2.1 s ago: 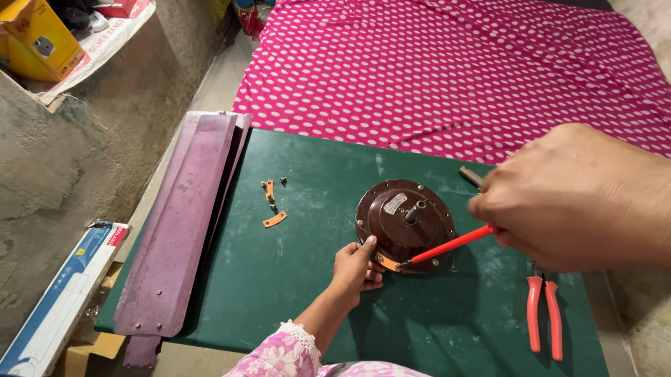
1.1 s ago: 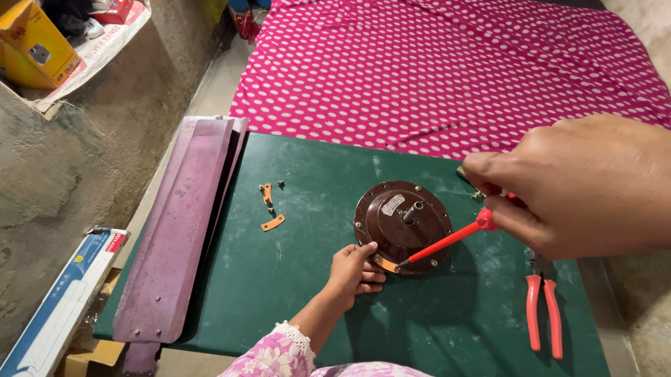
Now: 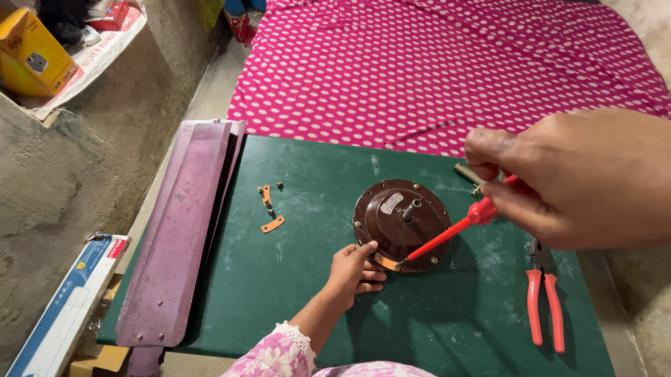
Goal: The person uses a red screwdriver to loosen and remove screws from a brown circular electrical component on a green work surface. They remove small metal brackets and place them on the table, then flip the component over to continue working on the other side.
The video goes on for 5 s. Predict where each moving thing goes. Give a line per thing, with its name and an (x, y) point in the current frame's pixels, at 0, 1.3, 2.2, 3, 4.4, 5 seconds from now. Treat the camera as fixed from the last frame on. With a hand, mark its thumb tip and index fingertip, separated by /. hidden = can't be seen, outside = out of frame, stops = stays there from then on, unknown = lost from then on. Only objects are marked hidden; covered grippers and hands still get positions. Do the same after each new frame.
red screwdriver: (474, 217) (475, 217) (476, 223) (464, 214) (472, 203) (481, 192)
right hand: (512, 110)/(536, 73) (514, 124)/(538, 91) (548, 103)/(552, 72) (535, 97)/(556, 62) (559, 101)/(567, 79) (553, 107)/(554, 92)

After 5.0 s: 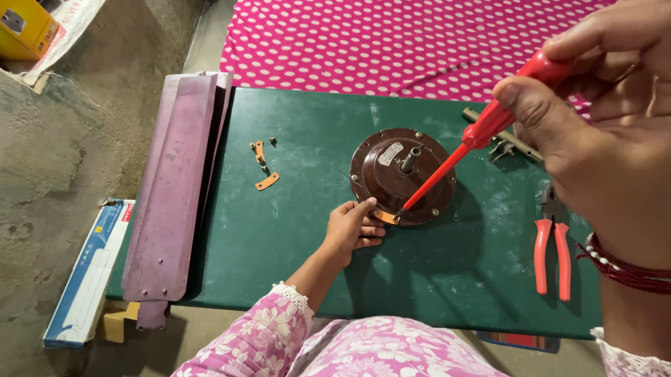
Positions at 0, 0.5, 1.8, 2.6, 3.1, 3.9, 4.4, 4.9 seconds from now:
red screwdriver: (474, 139) (474, 141) (462, 129) (460, 118) (458, 106) (469, 96) (478, 123) (469, 131)
left hand: (370, 184)/(348, 174) (368, 181)/(348, 174) (363, 183)/(352, 174) (363, 181)/(349, 170) (373, 165)/(361, 146) (378, 174)/(379, 151) (316, 157)/(288, 141) (303, 149)/(283, 136)
right hand: (558, 32)/(555, 7) (564, 26)/(562, 2) (560, 5)/outside (515, 30)/(502, 11) (504, 42)/(497, 21) (504, 51)/(485, 30) (462, 114)/(480, 93) (455, 113)/(464, 93)

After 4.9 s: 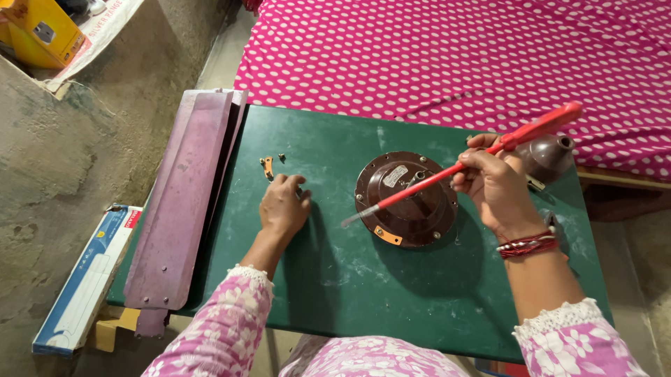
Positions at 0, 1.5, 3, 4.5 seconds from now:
red screwdriver: (472, 160) (454, 155) (455, 152) hidden
left hand: (307, 167)/(289, 154) (340, 178)/(336, 154) (354, 172)/(354, 148) (374, 189)/(349, 178)
right hand: (459, 141)/(467, 125) (481, 108)/(477, 78) (493, 100)/(485, 71) unknown

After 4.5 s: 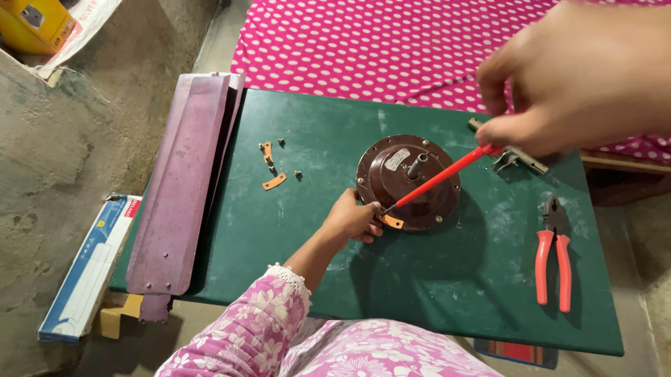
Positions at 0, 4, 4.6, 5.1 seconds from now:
red screwdriver: hidden (485, 151) (483, 154) (434, 163)

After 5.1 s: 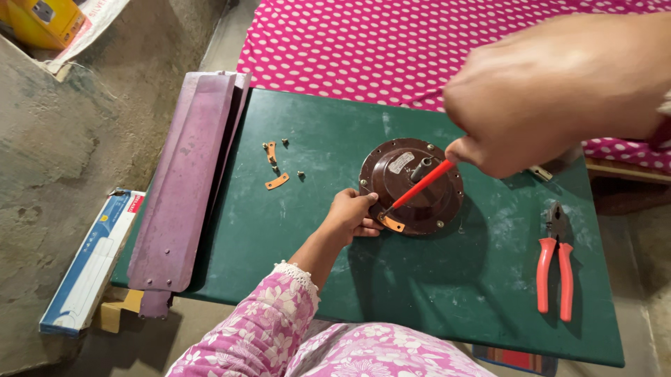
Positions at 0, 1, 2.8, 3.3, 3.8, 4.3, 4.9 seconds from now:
red screwdriver: (446, 167) (442, 167) (446, 143) (452, 148) (462, 152) (456, 139) (453, 135)

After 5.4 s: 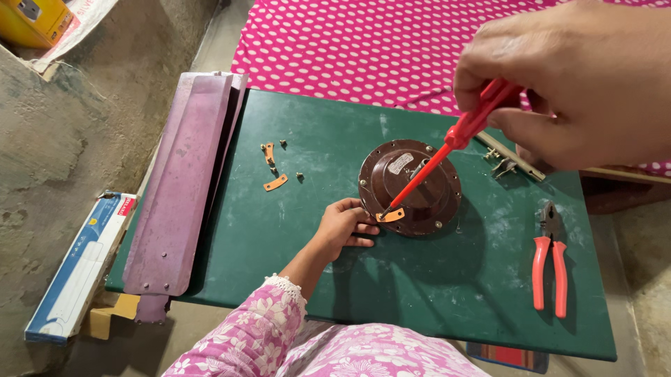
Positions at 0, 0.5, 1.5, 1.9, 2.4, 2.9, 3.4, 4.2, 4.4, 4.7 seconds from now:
red screwdriver: (456, 138) (459, 132) (466, 144) (434, 139) (419, 127) (442, 127) (437, 123) (447, 118) (451, 121) (445, 120)
left hand: (374, 182)/(344, 164) (369, 182)/(339, 165) (380, 193)/(345, 169) (375, 177)/(348, 157) (379, 151)/(373, 125) (362, 140)/(365, 113) (375, 136)/(364, 112) (359, 140)/(365, 113) (370, 141)/(375, 116) (370, 140)/(376, 119)
right hand: outside outside outside outside (444, 95)/(445, 72) (429, 114)/(444, 97) (437, 119)/(448, 98) (432, 125)/(438, 108) (434, 124)/(443, 110) (433, 125)/(445, 110)

